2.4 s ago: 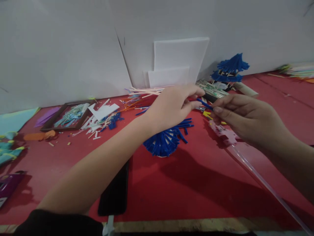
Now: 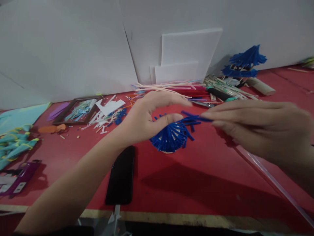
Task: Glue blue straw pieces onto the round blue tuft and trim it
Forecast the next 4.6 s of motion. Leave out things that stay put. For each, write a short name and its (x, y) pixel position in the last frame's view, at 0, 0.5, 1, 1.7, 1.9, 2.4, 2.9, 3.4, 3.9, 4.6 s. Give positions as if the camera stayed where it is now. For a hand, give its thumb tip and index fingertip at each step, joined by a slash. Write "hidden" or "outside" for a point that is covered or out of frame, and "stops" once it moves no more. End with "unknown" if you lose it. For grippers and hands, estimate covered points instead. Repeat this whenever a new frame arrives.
short blue straw piece: (199, 119) (187, 125) (181, 131) (180, 133) (179, 133) (180, 133) (182, 134) hidden hidden hidden
left hand: (182, 117)/(188, 111) (174, 136)/(173, 116) (172, 128)/(176, 112) (174, 128)/(177, 112) (175, 126)/(178, 111) (174, 124)/(178, 114) (170, 121)/(178, 113) (182, 128)/(177, 112) (180, 127)/(178, 113) (183, 129)/(180, 113)
right hand: (216, 118)/(200, 120) (196, 134)/(193, 141) (192, 146)/(188, 155) (190, 145)/(192, 156) (189, 145)/(188, 153) (188, 145)/(187, 153) (198, 145)/(190, 151) (191, 147)/(186, 151) (191, 144)/(187, 151) (187, 144)/(185, 149)

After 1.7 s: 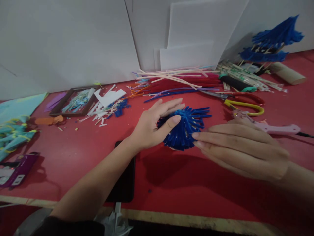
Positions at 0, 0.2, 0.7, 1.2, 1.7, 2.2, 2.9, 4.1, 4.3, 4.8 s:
pink hot glue gun: (262, 128) (262, 128) (262, 128) (262, 128) (262, 128) (262, 128) (262, 128) (262, 128) (254, 129) (265, 105)
left hand: (183, 121)/(187, 102) (184, 119)/(187, 101) (184, 117)/(187, 104) (179, 112)/(187, 103) (193, 121)/(187, 102) (190, 120)/(188, 103) (194, 123)/(190, 104) (187, 114)/(190, 101) (170, 97)/(176, 98) (186, 122)/(199, 117)
right hand: (202, 142)/(203, 155) (201, 141)/(199, 151) (199, 141)/(198, 151) (211, 142)/(202, 149) (201, 144)/(196, 148) (201, 140)/(198, 148) (197, 140)/(194, 146) (274, 126)/(266, 113) (265, 139)/(258, 124) (256, 112)/(253, 101)

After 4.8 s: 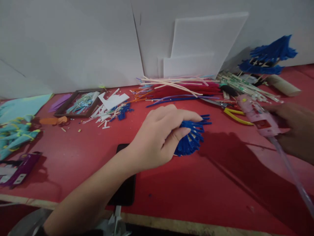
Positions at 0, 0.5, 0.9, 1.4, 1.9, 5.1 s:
round blue tuft: (186, 138) (186, 138) (185, 133) (185, 132) (185, 130) (187, 138)
pink hot glue gun: (261, 118) (267, 123) (270, 127) (267, 126) (270, 126) hidden
left hand: (188, 129)/(201, 125) (183, 140)/(184, 133) (179, 136)/(175, 142) (189, 146)/(185, 148) (189, 145)/(188, 142) (170, 106)/(170, 110)
right hand: (255, 121)/(252, 110) (248, 131)/(240, 117) (245, 133)/(239, 120) stops

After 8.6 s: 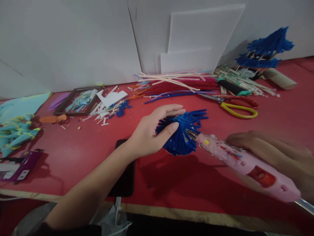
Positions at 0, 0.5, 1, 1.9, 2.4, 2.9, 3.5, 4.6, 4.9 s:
pink hot glue gun: (244, 163) (241, 154) (243, 147) (245, 130) (245, 121) (242, 135) (239, 153) (244, 166) (246, 171)
right hand: (237, 159)/(226, 150) (228, 147)/(232, 150) (235, 145)/(220, 128) unknown

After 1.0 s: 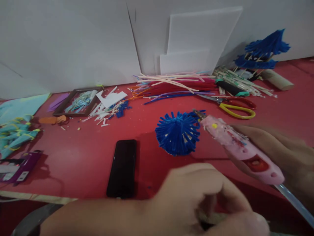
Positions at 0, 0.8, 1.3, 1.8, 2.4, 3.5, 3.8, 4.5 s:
pink hot glue gun: (240, 147) (242, 131) (243, 123) (240, 137) (237, 154) (242, 166) (244, 171) (244, 182)

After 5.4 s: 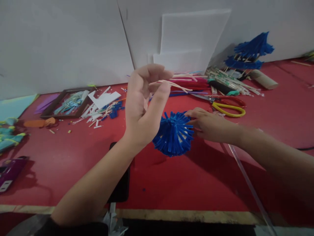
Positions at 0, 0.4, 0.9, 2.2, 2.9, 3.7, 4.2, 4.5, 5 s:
short blue straw piece: hidden (203, 95) (205, 93) (193, 112) (184, 130) (186, 135) stops
left hand: (171, 87)/(170, 76) (193, 96)/(193, 89) (192, 96)/(198, 96) (175, 104)/(177, 112) (171, 131)/(169, 109) (184, 130)/(177, 107) (184, 128)/(177, 107) (183, 127)/(176, 105) (181, 130)/(176, 105)
right hand: (189, 126)/(183, 132) (210, 95)/(200, 95) (210, 94)/(196, 86) (205, 108)/(208, 112) (197, 144)/(191, 148) (194, 148)/(191, 154) (193, 147)/(188, 151) (191, 147)/(188, 152) (189, 150)/(187, 149)

